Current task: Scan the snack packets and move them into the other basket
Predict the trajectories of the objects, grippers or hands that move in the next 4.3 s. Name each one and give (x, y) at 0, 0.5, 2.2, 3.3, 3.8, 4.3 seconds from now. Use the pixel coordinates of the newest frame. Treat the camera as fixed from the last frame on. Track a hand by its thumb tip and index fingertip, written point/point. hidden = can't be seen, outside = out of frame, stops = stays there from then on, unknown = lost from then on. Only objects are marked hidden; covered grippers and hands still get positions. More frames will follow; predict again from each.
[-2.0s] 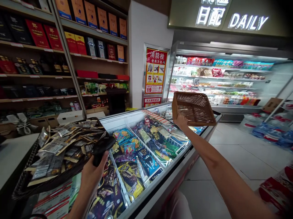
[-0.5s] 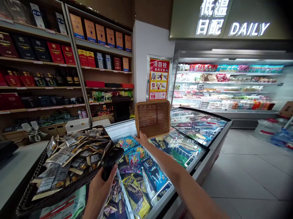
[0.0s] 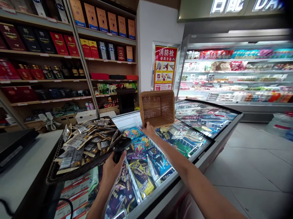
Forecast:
black barcode scanner: (121, 147) (121, 147) (127, 146) (134, 149) stops
gold-edged snack packet: hidden hidden (143, 131) (148, 130) (154, 129) hidden
left hand: (126, 152)/(122, 158) (125, 152)/(122, 158) (134, 151)/(130, 156) (139, 156)/(133, 163) stops
right hand: (141, 130)/(146, 124) (139, 128)/(140, 124) (148, 136)/(148, 134) (145, 130)/(146, 128) (154, 127)/(157, 127) unknown

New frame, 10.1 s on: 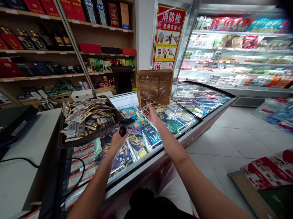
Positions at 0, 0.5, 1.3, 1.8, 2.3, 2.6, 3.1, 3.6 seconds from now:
black barcode scanner: (125, 125) (127, 125) (130, 125) (128, 126) (124, 133) (126, 127) (126, 125) (127, 124)
gold-edged snack packet: (146, 109) (142, 113) (145, 111) (144, 100) hidden hidden hidden hidden
gold-edged snack packet: hidden hidden hidden hidden hidden (98, 104) (146, 109) (143, 113)
right hand: (146, 105)/(148, 109) (141, 115)/(141, 112) (148, 107)/(149, 110) (137, 100)/(138, 98) (81, 123)/(76, 117) (103, 105)/(99, 104) (150, 107)/(151, 107) (143, 111)/(144, 109)

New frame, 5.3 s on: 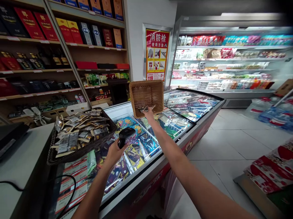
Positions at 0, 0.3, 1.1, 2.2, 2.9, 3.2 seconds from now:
black barcode scanner: (125, 135) (123, 134) (115, 130) (120, 132) hidden hidden
left hand: (130, 144)/(124, 145) (127, 142)/(122, 144) (120, 137)/(117, 141) (127, 139)/(121, 142) unknown
right hand: (144, 110)/(146, 107) (129, 118)/(129, 117) (106, 119)/(106, 117) (137, 119)/(137, 118) (137, 120)/(139, 117) (139, 120)/(142, 119)

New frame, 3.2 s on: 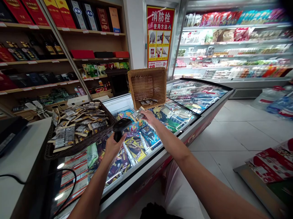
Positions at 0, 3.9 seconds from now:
right hand: (139, 113)/(142, 111) (139, 120)/(140, 112)

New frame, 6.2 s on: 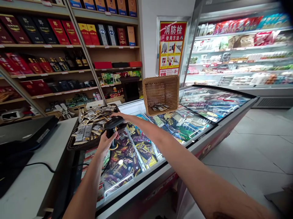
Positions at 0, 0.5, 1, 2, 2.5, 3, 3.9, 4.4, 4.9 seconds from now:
black barcode scanner: (113, 125) (127, 123) (131, 124) (138, 126) (127, 122) (118, 121) (136, 126) (134, 126) (134, 129)
gold-edged snack packet: hidden (145, 110) (147, 115) (153, 113) hidden hidden hidden hidden hidden
gold-edged snack packet: hidden hidden hidden hidden hidden hidden (148, 116) (158, 113) hidden
left hand: (119, 132)/(117, 131) (133, 131)/(128, 131) unknown
right hand: (115, 123)/(111, 119) (143, 105)/(144, 108) (149, 111)/(147, 111) (155, 110)/(155, 109) (131, 114)/(130, 112) (123, 113)/(124, 112) (148, 114)/(150, 113) (155, 112)/(158, 111) (140, 106)/(139, 105)

